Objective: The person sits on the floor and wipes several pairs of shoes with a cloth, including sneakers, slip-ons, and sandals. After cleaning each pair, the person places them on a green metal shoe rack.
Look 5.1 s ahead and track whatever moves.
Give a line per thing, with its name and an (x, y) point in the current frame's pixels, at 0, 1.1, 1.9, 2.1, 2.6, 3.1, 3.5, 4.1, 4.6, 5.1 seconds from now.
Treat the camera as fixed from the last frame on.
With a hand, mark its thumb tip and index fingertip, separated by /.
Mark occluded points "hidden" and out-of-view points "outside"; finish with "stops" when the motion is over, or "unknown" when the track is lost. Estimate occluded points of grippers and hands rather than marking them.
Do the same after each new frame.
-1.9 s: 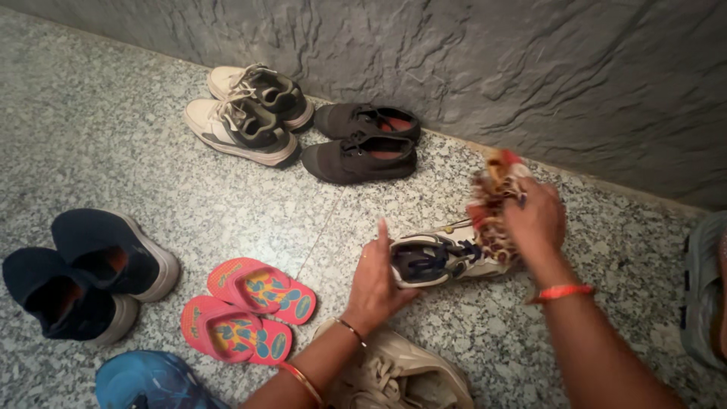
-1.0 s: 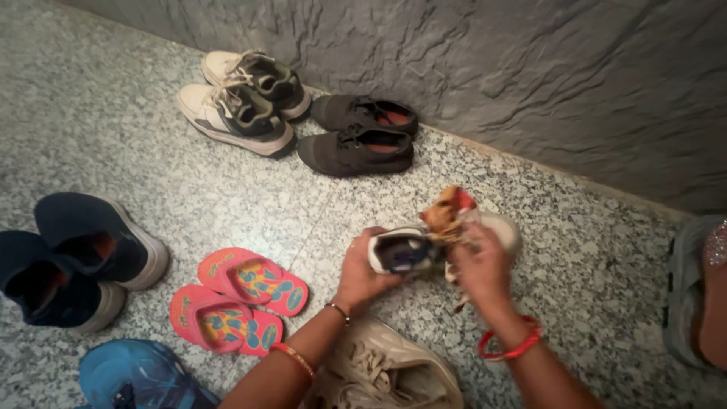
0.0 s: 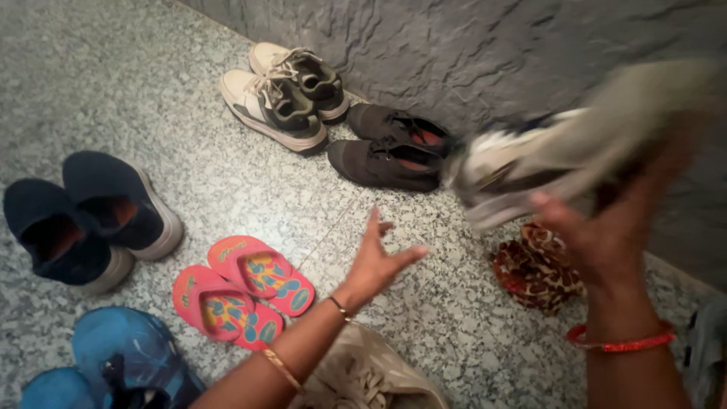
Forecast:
white sneaker with navy laces: (574, 153) (530, 195) (417, 208) (456, 213) (437, 220) (420, 215) (432, 172) (409, 184) (428, 198) (427, 216)
red and brown patterned cloth: (534, 268) (534, 268) (534, 268) (534, 268) (534, 268) (562, 191) (419, 236) (432, 286) (521, 193) (573, 146)
left hand: (423, 252)/(370, 209) (423, 244)/(382, 187) (379, 239)/(374, 211) (406, 259)/(419, 217) (394, 257)/(394, 221) (372, 231)/(402, 239) (366, 233)/(392, 225) (339, 214)/(399, 214) (357, 218)/(439, 247) (411, 259)/(422, 260)
right hand: (525, 210)/(659, 137) (494, 222)/(599, 180) (671, 203)/outside (525, 202)/(603, 150) (496, 216)/(509, 180) (576, 201)/(600, 171) (401, 281)/(403, 251) (407, 301)/(421, 284) (516, 193)/(490, 182) (586, 143)/(591, 109)

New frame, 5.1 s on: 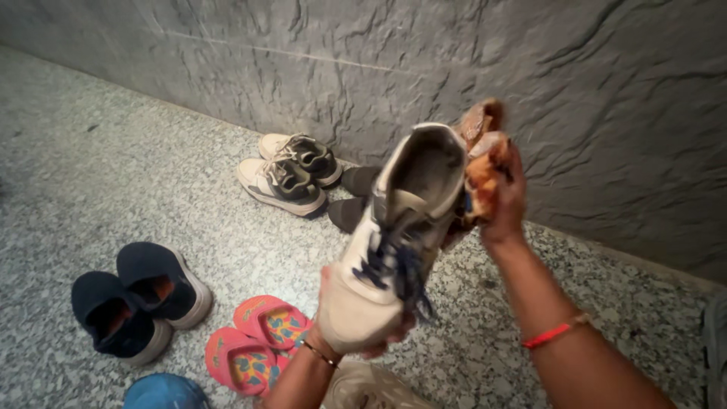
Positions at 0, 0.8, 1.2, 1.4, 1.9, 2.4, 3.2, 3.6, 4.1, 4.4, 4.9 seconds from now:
white sneaker with navy laces: (393, 239) (411, 247) (408, 195) (355, 198) (385, 218) (444, 218) hidden hidden hidden hidden hidden
red and brown patterned cloth: (480, 168) (432, 135) (370, 275) (420, 309) (441, 337) (441, 337) hidden hidden hidden hidden hidden
left hand: (379, 271)/(400, 278) (378, 282)/(375, 231) (353, 257)/(383, 240) (308, 241)/(362, 234) (339, 245)/(396, 247) (361, 224)/(431, 251) outside outside outside outside outside
right hand: (495, 164)/(497, 140) (447, 155)/(458, 121) (388, 322)/(378, 302) (419, 308)/(409, 311) (393, 239)/(413, 181) (513, 180)/(505, 157) outside outside unknown

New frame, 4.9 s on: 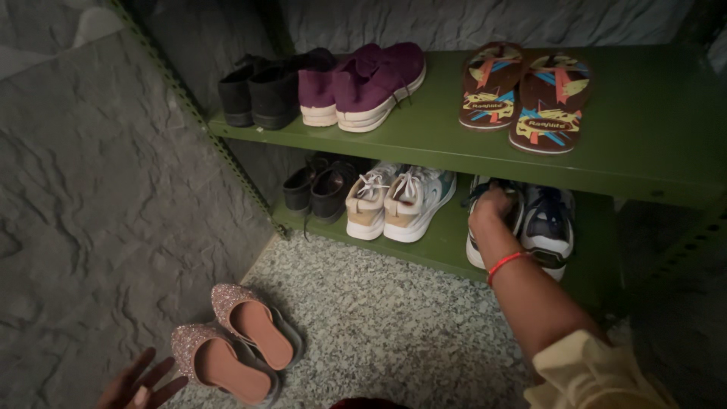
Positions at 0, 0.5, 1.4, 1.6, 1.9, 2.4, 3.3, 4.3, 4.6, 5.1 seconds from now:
white sneaker with navy laces: (483, 216) (471, 229) (482, 224) stops
pair of black slip-on shoes: (264, 91) (264, 91) (264, 91) (264, 91) (264, 91) (255, 67) (247, 57) (180, 62) stops
pair of purple sneakers: (360, 86) (360, 86) (360, 86) (360, 86) (360, 86) (360, 86) (360, 86) (338, 71) (323, 62) (302, 60)
left hand: (148, 376)/(149, 353) (116, 373)/(131, 366) (102, 374)/(113, 346) (73, 375)/(83, 343) (16, 390)/(35, 345) outside/(14, 352) (163, 323)/(153, 294) (139, 312)/(137, 279) (135, 312)/(131, 280) (115, 298)/(128, 289)
right hand: (493, 175)/(500, 180) (457, 215)/(483, 188) (387, 217)/(385, 199) (333, 178)/(330, 160) (248, 163)/(247, 127) (224, 113)/(242, 46) (212, 89)/(240, 44) (321, 112)/(363, 60) (316, 101)/(345, 53) (335, 104)/(367, 52)

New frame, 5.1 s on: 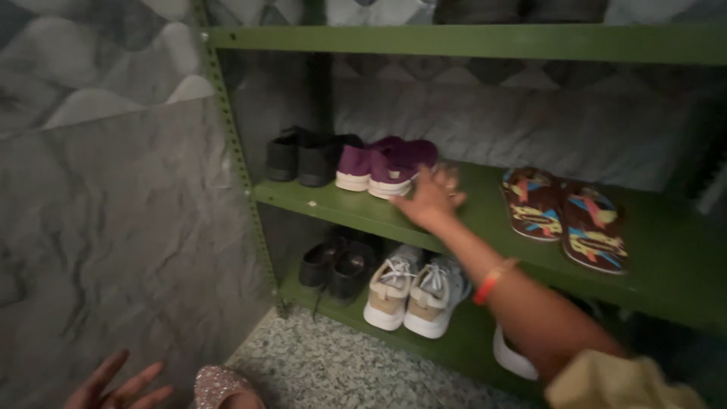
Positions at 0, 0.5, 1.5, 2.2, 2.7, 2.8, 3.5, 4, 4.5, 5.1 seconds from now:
pair of brown patterned flip-flops: (565, 218) (584, 217) (531, 215) (455, 175) (395, 186) (389, 191) outside outside outside outside
left hand: (117, 366)/(129, 356) (137, 356)/(147, 345) (114, 380)/(112, 353) (102, 352)/(116, 323) (117, 340)/(123, 302) (125, 332)/(127, 304) (128, 305)/(107, 275) (135, 307)/(112, 271) (133, 306)/(115, 269) (114, 315)/(98, 276)
right hand: (392, 201)/(424, 164) (588, 213)/(602, 205) (525, 188)/(546, 197) (462, 140)/(478, 140) (403, 137)/(426, 139) (400, 142)/(418, 136) outside outside outside (685, 19)/(696, 13)

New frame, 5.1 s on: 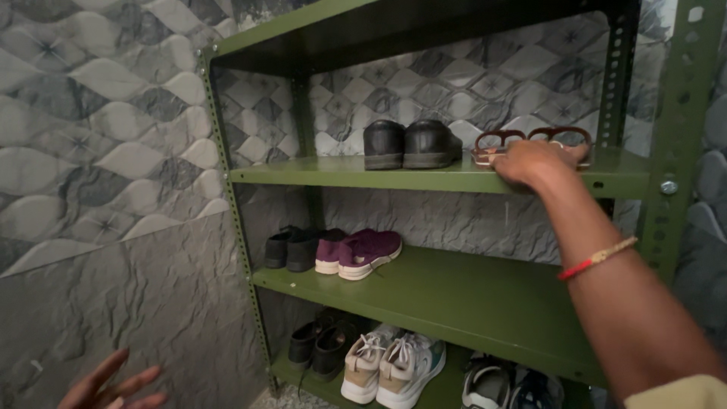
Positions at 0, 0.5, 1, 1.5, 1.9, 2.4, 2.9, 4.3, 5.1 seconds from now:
left hand: (130, 380)/(124, 350) (124, 373)/(118, 346) (59, 378)/(30, 358) outside unknown
right hand: (497, 159)/(512, 154) (493, 149)/(520, 140) (207, 270)/(231, 262) outside outside outside outside outside outside

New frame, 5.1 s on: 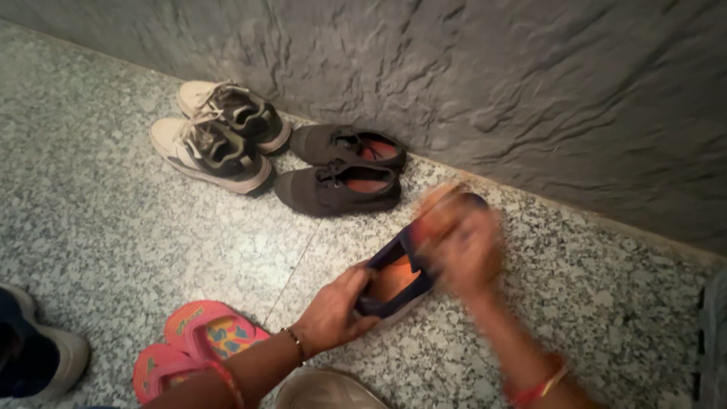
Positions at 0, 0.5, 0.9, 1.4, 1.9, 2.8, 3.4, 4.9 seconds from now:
red and brown patterned cloth: (446, 218) (365, 296) (410, 266) (411, 298) (530, 233) (436, 235) (472, 233) (571, 267)
navy slip-on shoe: (415, 259) (431, 246) (436, 243) (440, 252) (448, 277) (436, 249) (432, 244) (529, 291)
left hand: (375, 324)/(374, 273) (353, 271)/(378, 262) (388, 314)/(375, 268) (392, 319)/(381, 265) (387, 314)/(402, 275) (394, 311)/(380, 259) (394, 304)/(378, 265) (516, 293)/(520, 265)
right hand: (444, 239)/(450, 218) (381, 303)/(386, 274) (393, 285)/(387, 264) (405, 286)/(404, 292) (522, 211)/(518, 210) (441, 242)/(437, 231) (476, 247)/(492, 215) (529, 258)/(517, 225)

